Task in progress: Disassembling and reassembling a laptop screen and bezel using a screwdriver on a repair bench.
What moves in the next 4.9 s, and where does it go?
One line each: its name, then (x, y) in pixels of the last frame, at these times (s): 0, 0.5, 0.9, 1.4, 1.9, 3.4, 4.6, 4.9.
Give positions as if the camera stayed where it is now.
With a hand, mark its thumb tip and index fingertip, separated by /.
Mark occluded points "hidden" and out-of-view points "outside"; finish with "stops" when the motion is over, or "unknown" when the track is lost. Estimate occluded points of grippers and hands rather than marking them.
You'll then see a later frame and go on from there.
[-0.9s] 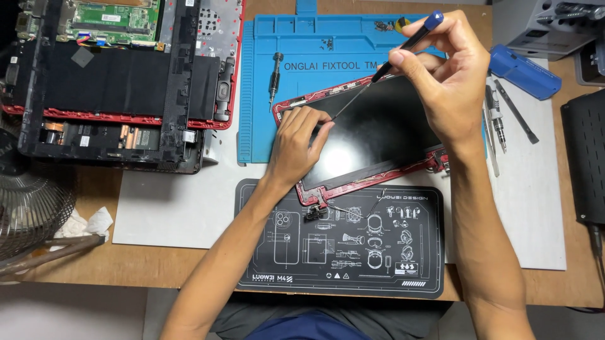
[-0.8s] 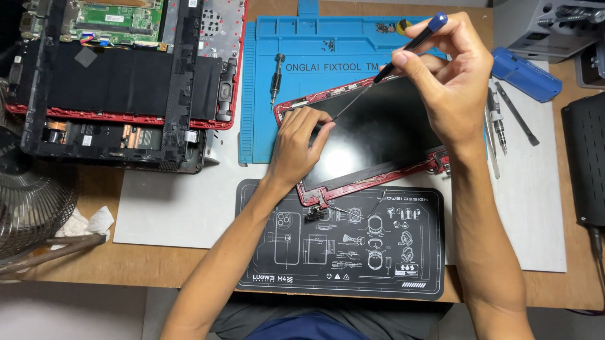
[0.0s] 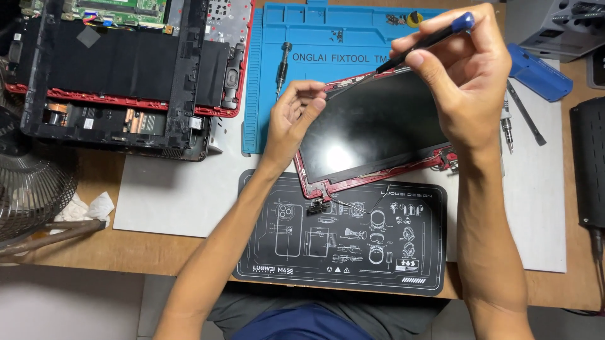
black screwdriver with blue cap: (402, 58) (316, 159) (311, 162) (312, 166) (308, 158) (308, 162) (497, 34) (502, 34)
left hand: (318, 101)/(321, 92) (274, 83)/(308, 87) (273, 83)/(308, 88) (273, 83)/(308, 88) (272, 81)/(306, 86) (274, 81)/(307, 86) (286, 84)/(310, 90) (290, 84)/(310, 91)
right hand: (407, 50)/(428, 35) (317, 169)/(309, 155) (311, 172)/(306, 159) (308, 181)/(313, 161) (307, 165)/(305, 146) (308, 164)/(312, 156) (500, 25)/(515, 22) (509, 27)/(524, 22)

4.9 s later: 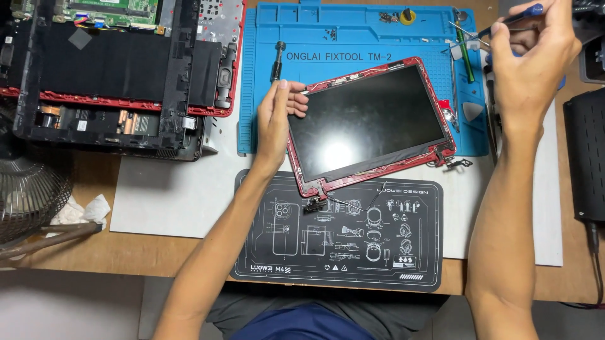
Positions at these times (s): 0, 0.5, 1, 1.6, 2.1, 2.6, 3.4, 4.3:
black screwdriver with blue cap: (493, 29) (452, 41) (408, 68) (392, 80) (393, 78) (393, 79) (392, 80) (386, 84)
left hand: (283, 83)/(304, 90) (320, 103)/(319, 99) (331, 114)/(336, 114) (336, 119)/(338, 117) (335, 119)/(336, 118) (335, 120)/(336, 119) (338, 123)/(335, 123) (340, 125)/(337, 126)
right hand: (500, 22)/(515, 17) (462, 31)/(487, 18) (419, 62)/(437, 45) (398, 76)/(409, 61) (401, 74)/(412, 60) (400, 75)/(414, 59) (397, 75)/(410, 60) (392, 79)/(403, 65)

